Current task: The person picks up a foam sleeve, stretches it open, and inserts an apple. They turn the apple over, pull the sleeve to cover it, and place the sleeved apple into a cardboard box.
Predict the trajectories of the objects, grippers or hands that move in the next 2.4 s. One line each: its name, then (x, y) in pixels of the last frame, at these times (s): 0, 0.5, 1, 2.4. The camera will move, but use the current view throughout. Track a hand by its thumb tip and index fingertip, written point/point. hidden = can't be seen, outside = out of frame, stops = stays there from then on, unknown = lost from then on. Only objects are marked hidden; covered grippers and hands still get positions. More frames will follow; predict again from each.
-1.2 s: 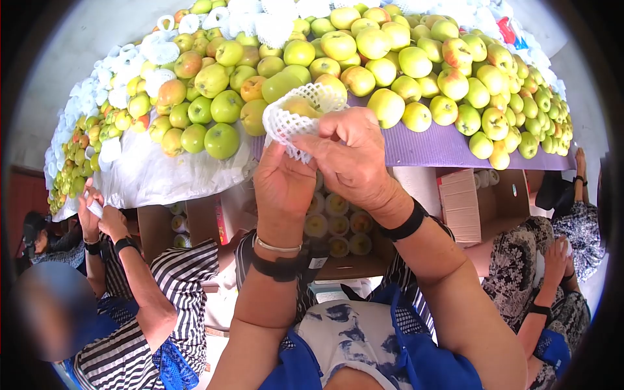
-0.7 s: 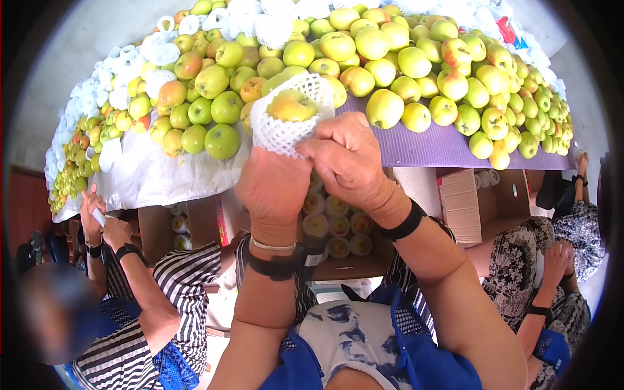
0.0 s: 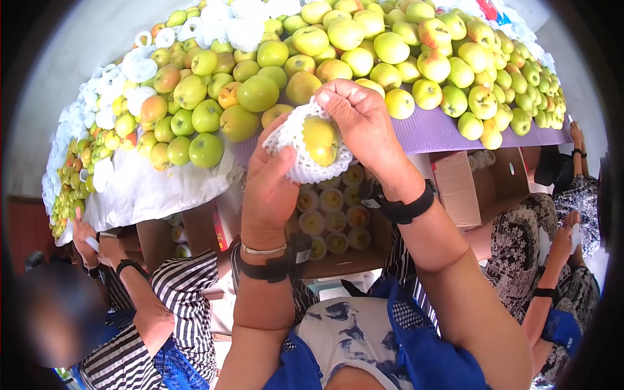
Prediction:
white foam net sleeve: (307, 144) (309, 146) (301, 133) (290, 130)
yellow-green apple: (318, 140) (312, 149) (303, 129) (289, 125)
left hand: (284, 145)/(293, 113) (276, 137)/(294, 121) (259, 134)/(287, 110) (252, 136)/(275, 107)

